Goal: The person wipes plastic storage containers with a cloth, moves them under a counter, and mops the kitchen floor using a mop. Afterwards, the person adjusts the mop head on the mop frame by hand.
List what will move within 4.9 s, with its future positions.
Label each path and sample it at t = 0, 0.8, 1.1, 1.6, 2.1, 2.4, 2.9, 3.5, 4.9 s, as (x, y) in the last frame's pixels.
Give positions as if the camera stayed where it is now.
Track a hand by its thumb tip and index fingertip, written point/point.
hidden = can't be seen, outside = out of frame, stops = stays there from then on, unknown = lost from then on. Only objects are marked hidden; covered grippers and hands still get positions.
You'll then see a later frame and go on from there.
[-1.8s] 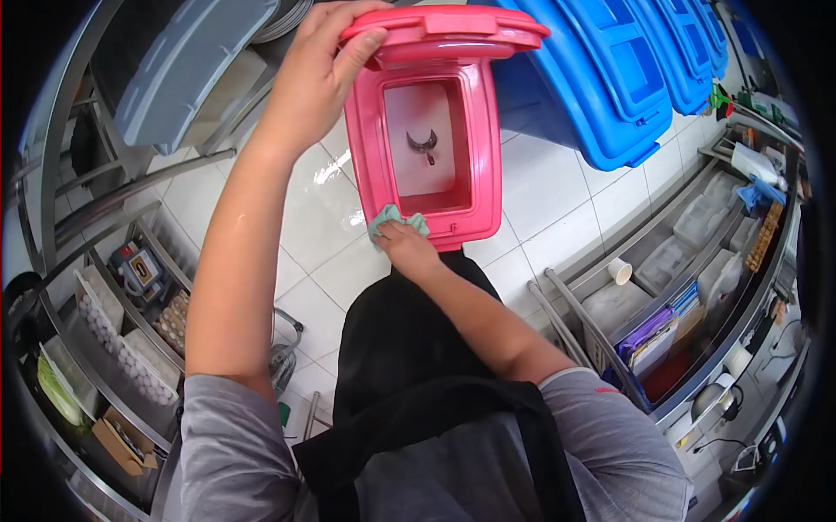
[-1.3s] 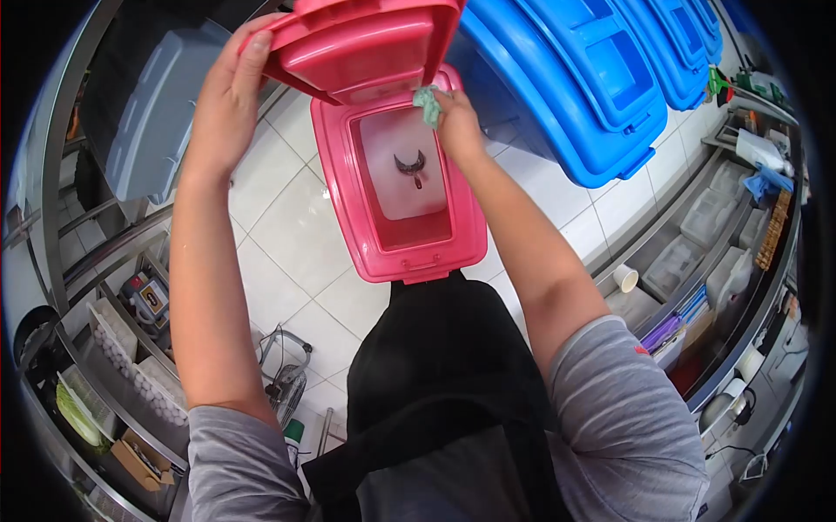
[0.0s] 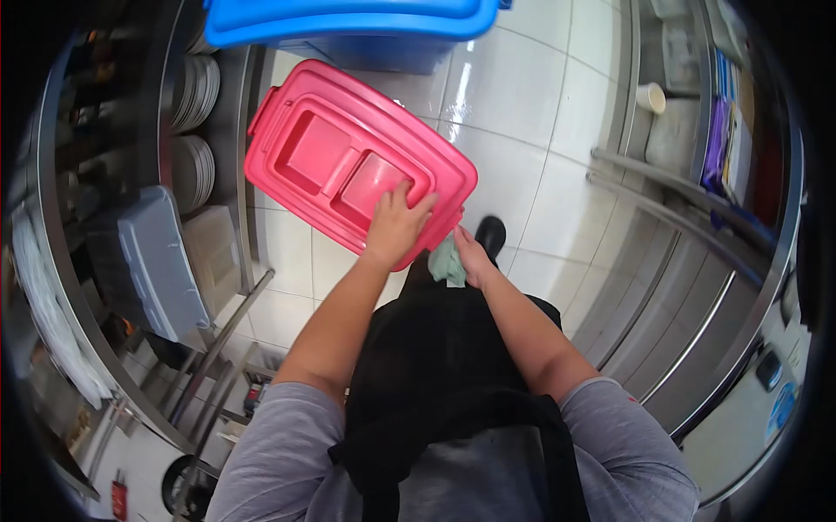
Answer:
light green cloth: (447, 264) (480, 238) (532, 344) (611, 372) (564, 395) (548, 392) (519, 143) outside (215, 2)
red lidded plastic container: (359, 163) (438, 176) (547, 283) (578, 367) (552, 395) (530, 401) (530, 401) hidden hidden
blue lidded plastic container: (353, 23) (353, 23) (353, 23) (353, 23) (353, 23) (353, 23) (353, 23) outside outside
left hand: (424, 216)/(434, 191) (315, 189)/(340, 173) (446, 251)/(463, 241) (528, 374)/(524, 368) (406, 299)/(408, 283) (348, 315)/(348, 300) (308, 222)/(304, 206) (209, 8)/(207, 24) (188, 49)/(195, 60)
right hand: (454, 229)/(453, 228) (496, 206)/(486, 210) (558, 322)/(543, 317) (591, 366)/(603, 362) (552, 409)/(559, 394) (531, 379)/(534, 376) (522, 158)/(527, 139) outside (210, 16)/(210, 21)

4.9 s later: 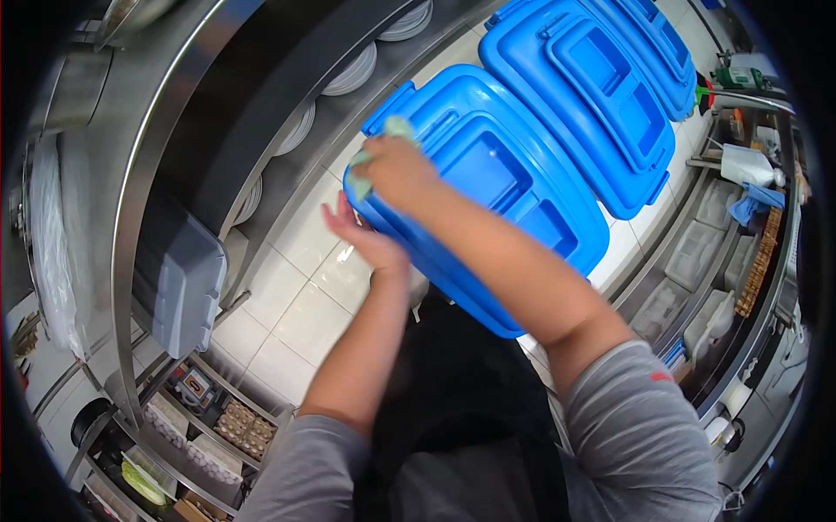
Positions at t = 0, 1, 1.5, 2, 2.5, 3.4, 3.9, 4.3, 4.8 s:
light green cloth: (380, 150) (523, 247) (518, 246) (525, 255) (536, 200) (446, 194) (452, 184) (467, 185) (454, 178)
left hand: (336, 215)/(328, 202) (419, 191)/(403, 162) stops
right hand: (368, 173)/(363, 170) (520, 264)/(513, 238) (528, 265)/(519, 253) (513, 269)/(517, 263) (549, 217)/(554, 196) (449, 204)/(441, 191) (453, 197)/(450, 168) (486, 160)/(463, 157) (447, 206)/(440, 200)

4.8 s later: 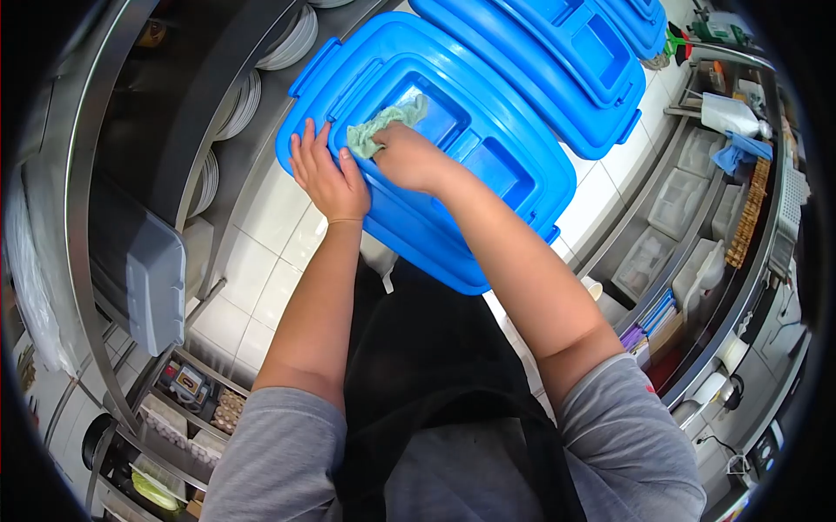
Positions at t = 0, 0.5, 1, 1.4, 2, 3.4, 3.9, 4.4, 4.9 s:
light green cloth: (383, 127) (421, 112) (428, 117) (426, 76) (454, 105) (562, 167) (515, 223) (537, 218) (562, 202)
blue lidded plastic container: (427, 150) (419, 155) (404, 156) (400, 150) (404, 149) (444, 152) (450, 162) (467, 168) (507, 192)
left hand: (346, 146)/(327, 123) (348, 146)/(327, 123) (342, 148)/(324, 126) (343, 148)/(326, 126) (343, 148)/(326, 125) (352, 147)/(332, 132) (346, 146)/(326, 129) (466, 257)/(486, 230) (266, 241)/(267, 90)
right hand: (378, 157)/(372, 152) (440, 132)/(436, 121) (476, 107)/(456, 104) (434, 83)/(438, 57) (457, 127)/(453, 122) (556, 200)/(558, 173) (483, 246)/(475, 231) (519, 229)/(546, 215) (544, 210)/(553, 189)

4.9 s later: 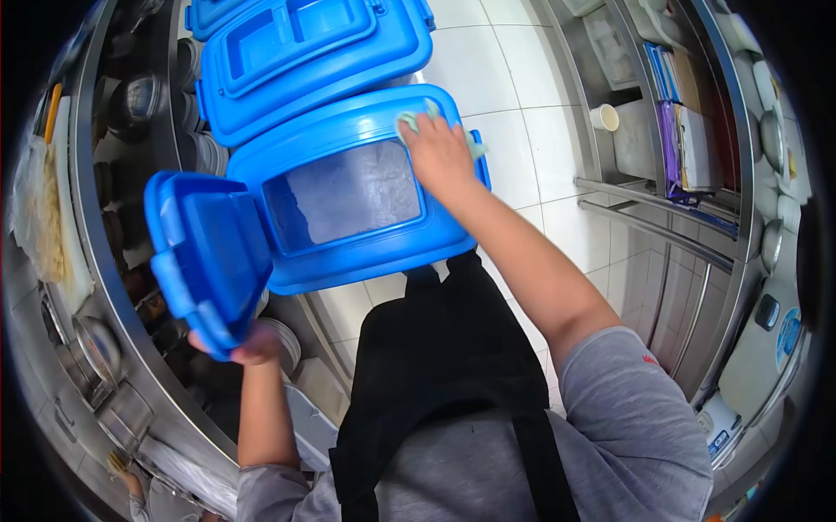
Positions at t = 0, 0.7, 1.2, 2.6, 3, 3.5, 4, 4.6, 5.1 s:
light green cloth: (425, 123) (443, 230) (315, 259) (461, 290) (487, 168) hidden hidden hidden (642, 397)
blue lidded plastic container: (350, 189) (310, 209) (278, 227) (247, 226) (346, 185) (377, 180) (377, 207) (511, 265) (613, 346)
left hand: (237, 359)/(195, 305) (157, 367)/(145, 317) (156, 367)/(143, 318) (271, 340)/(247, 294) (445, 210)/(428, 182) (438, 184)/(441, 159) (245, 249)/(269, 241) (409, 270)/(401, 252) (551, 368)/(543, 361)
right hand: (420, 144)/(408, 125) (452, 256)/(427, 235) (328, 276)/(311, 262) (468, 281)/(460, 276) (474, 170)/(492, 168) (494, 172)/(489, 184) (472, 242)/(470, 241) (554, 319)/(532, 314) (638, 385)/(640, 388)

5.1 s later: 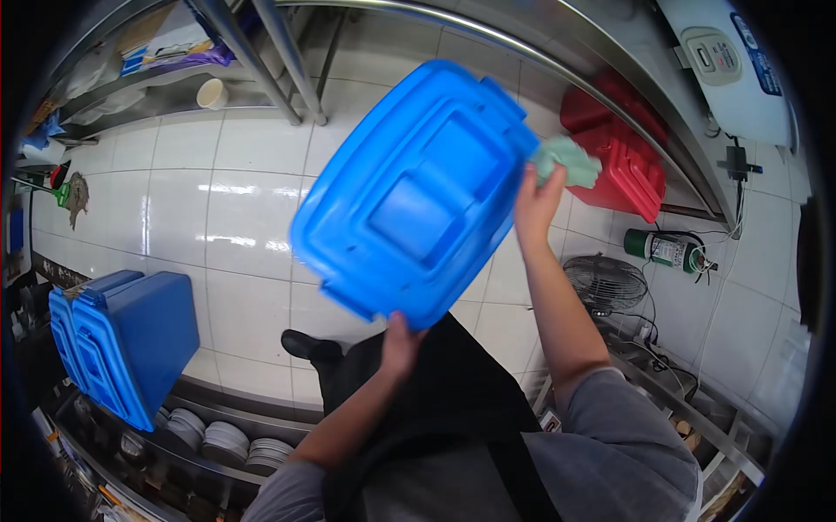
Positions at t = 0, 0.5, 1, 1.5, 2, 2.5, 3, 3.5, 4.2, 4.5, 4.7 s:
light green cloth: (564, 161) (548, 125) (452, 282) (308, 274) (94, 337) (138, 415) (108, 321) (77, 326) (133, 422) (107, 404) (87, 356)
blue lidded plastic container: (415, 196) (544, 118) (552, 106) stops
blue lidded plastic container: (135, 346) (135, 346) (135, 346) (135, 346) (135, 346) (135, 346) (137, 348) (134, 352) (124, 358) stops
left hand: (395, 311)/(404, 301) (363, 303)/(356, 297) (357, 363)/(352, 359) (279, 390)/(275, 385) (208, 462)/(210, 457) (159, 448)/(164, 442) (138, 428)/(144, 426) (137, 427)/(144, 429) (140, 438)/(148, 440) (137, 435)/(143, 437) (137, 433)/(142, 435)
right hand: (528, 164)/(543, 158) (556, 133)/(567, 120) (456, 270)/(461, 268) (292, 265)/(301, 271) (104, 337)/(97, 331) (147, 424)/(140, 427) (111, 316)/(104, 325) (74, 320)/(73, 326) (136, 422)/(142, 429) (103, 396)/(107, 405) (82, 347)/(84, 356)

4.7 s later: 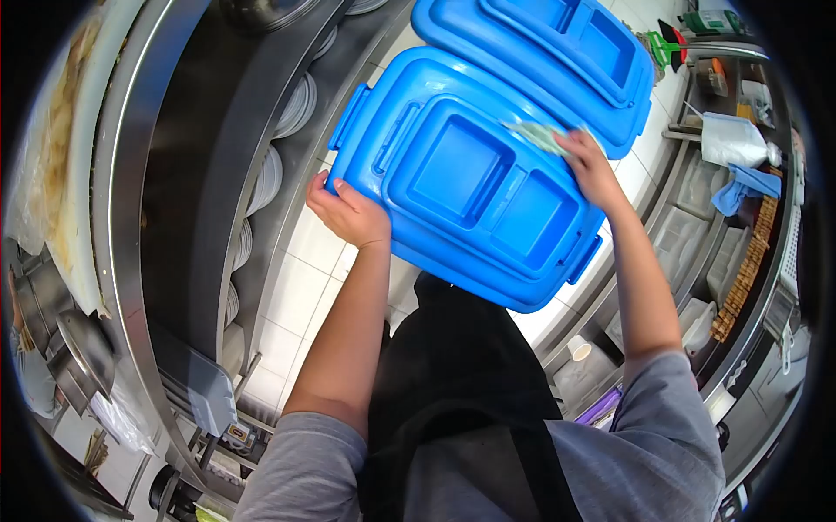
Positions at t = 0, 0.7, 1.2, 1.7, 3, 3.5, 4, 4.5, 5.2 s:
light green cloth: (545, 136) (450, 164) (469, 177) (427, 191) (564, 242) (603, 242) (598, 227) (518, 296) (536, 166)
blue lidded plastic container: (466, 179) (473, 177) (471, 179) (476, 179) (491, 184) (536, 209) (534, 220) (517, 211) (540, 231)
left hand: (337, 181)/(325, 175) (346, 178)/(334, 171) (347, 178)/(338, 172) (351, 178)/(341, 171) (353, 178)/(344, 173) (424, 203)/(408, 179) (526, 298)/(535, 271) (182, 250)/(184, 117) (393, 305)/(372, 190)
right hand: (566, 154)/(551, 134) (445, 187)/(441, 159) (472, 196)/(474, 181) (447, 188)/(439, 182) (523, 260)/(523, 255) (580, 231)/(595, 217) (588, 236)/(593, 221) (484, 307)/(488, 288) (553, 156)/(559, 144)

